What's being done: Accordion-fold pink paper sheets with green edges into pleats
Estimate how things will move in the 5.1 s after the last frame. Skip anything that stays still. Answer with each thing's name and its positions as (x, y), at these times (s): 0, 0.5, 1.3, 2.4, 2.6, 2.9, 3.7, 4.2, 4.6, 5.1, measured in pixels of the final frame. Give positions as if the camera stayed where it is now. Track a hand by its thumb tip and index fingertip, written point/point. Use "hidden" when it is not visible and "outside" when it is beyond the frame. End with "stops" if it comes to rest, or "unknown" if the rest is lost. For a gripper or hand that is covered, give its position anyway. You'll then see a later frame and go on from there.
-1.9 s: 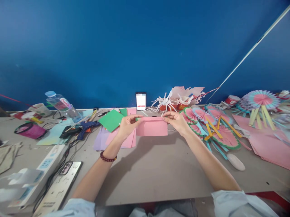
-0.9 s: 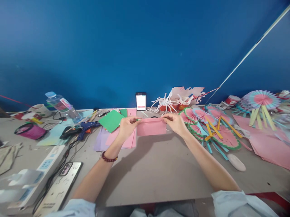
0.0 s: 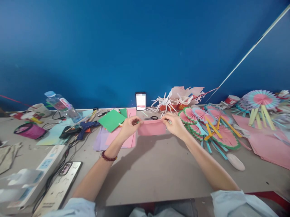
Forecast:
pink paper sheet with green edges: (152, 127) (153, 125) (152, 123) (151, 124) (151, 126) (151, 129) (152, 127) (152, 129) (152, 130) (150, 133)
left hand: (144, 123)/(142, 124) (146, 124)/(147, 124) (143, 123)/(144, 127) (149, 127)/(149, 129) (148, 126)/(148, 130) (147, 126)/(147, 129) (145, 125)/(147, 127) (147, 125)/(147, 127) (142, 123)/(142, 121) (141, 127)/(142, 127)
right hand: (163, 119)/(161, 122) (163, 119)/(160, 122) (161, 121)/(159, 122) (155, 126)/(153, 127) (156, 125)/(155, 128) (155, 126)/(153, 127) (161, 126)/(158, 122) (162, 123)/(161, 123) (162, 121)/(161, 120) (158, 124)/(157, 125)

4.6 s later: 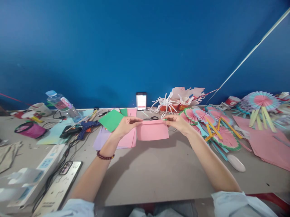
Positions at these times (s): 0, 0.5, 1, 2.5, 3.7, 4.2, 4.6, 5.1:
pink paper sheet with green edges: (153, 130) (151, 134) (150, 137) stops
left hand: (142, 123)/(143, 122) (141, 127)/(142, 128) (140, 131)/(143, 132) (147, 141)/(147, 132) stops
right hand: (163, 121)/(161, 120) (158, 125)/(157, 125) (158, 128)/(155, 129) (152, 138)/(150, 130) stops

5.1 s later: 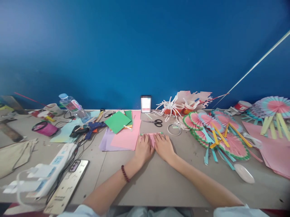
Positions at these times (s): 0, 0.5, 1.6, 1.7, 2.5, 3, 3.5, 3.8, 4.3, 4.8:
pink paper sheet with green edges: (153, 140) (152, 140) (152, 141) (152, 141) (153, 132) stops
left hand: (151, 145)/(151, 136) (151, 145)/(151, 136) (143, 134)/(145, 134) (143, 135)/(145, 135) (144, 135)/(147, 134) (146, 139)/(147, 140) (145, 135)/(148, 137) (148, 137)/(148, 137) stops
right hand: (156, 142)/(153, 135) (157, 142)/(154, 135) (159, 134)/(156, 135) (159, 133)/(156, 135) (160, 134)/(157, 133) (159, 137)/(157, 139) (159, 133)/(158, 135) (159, 134)/(158, 135) stops

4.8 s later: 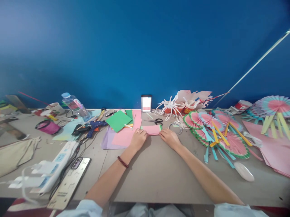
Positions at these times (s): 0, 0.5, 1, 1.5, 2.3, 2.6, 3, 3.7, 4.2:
pink paper sheet with green edges: (151, 130) (155, 133) (154, 129) (156, 127) (156, 133) (155, 134) (155, 133) (157, 133) (157, 134)
left hand: (148, 135)/(147, 136) (149, 134)/(150, 133) (152, 123)/(157, 123) (157, 126)/(157, 127) (157, 127)/(158, 130) (154, 127)/(157, 128) (152, 127)/(155, 128) (153, 128)/(158, 129) (151, 128)/(156, 131)
right hand: (160, 134)/(158, 135) (163, 128)/(160, 126) (161, 122)/(158, 119) (161, 124)/(159, 124) (160, 127)/(158, 126) (161, 124)/(161, 126) (162, 123)/(161, 126) (162, 125)/(161, 127) (162, 125)/(162, 128)

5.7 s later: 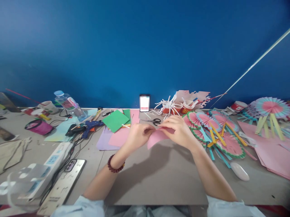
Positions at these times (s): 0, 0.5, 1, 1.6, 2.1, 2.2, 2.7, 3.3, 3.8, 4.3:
pink paper sheet with green edges: (157, 136) (159, 134) (159, 135) (155, 132) (154, 131) (154, 133) (154, 132) (152, 122) (154, 125) (151, 128)
left hand: (152, 130)/(157, 132) (154, 128)/(156, 121) (153, 126)/(154, 124) (146, 122)/(145, 113) (145, 120)/(143, 114) (146, 123)/(145, 117) (145, 122)/(144, 116) (144, 120)/(146, 115) (159, 129)/(157, 128) (151, 121)/(148, 129)
right hand: (161, 128)/(158, 128) (161, 127)/(161, 130) (161, 127)/(160, 130) (165, 127)/(162, 125) (166, 127)/(162, 121) (165, 128)/(161, 122) (164, 127)/(163, 124) (163, 122)/(161, 121) (156, 121)/(152, 122) (157, 129)/(153, 122)

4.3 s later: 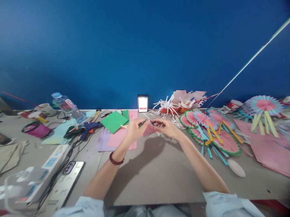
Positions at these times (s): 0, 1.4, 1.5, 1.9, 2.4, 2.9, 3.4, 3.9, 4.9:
pink paper sheet with green edges: (149, 128) (149, 131) (150, 132) (150, 130) (150, 134) (150, 134) (151, 133) (151, 133) (154, 135)
left hand: (149, 121)/(146, 129) (142, 124)/(140, 125) (143, 125)/(140, 126) (142, 127)/(142, 128) (145, 141)/(146, 142) (143, 137)/(146, 138) (146, 137)/(147, 138) (146, 137)/(146, 137) (155, 131)/(158, 131)
right hand: (155, 128)/(151, 122) (158, 127)/(158, 128) (158, 127)/(158, 128) (159, 125)/(158, 126) (160, 139)/(158, 141) (160, 135)/(158, 137) (160, 135)/(159, 137) (159, 138)/(158, 137) (160, 127)/(157, 129)

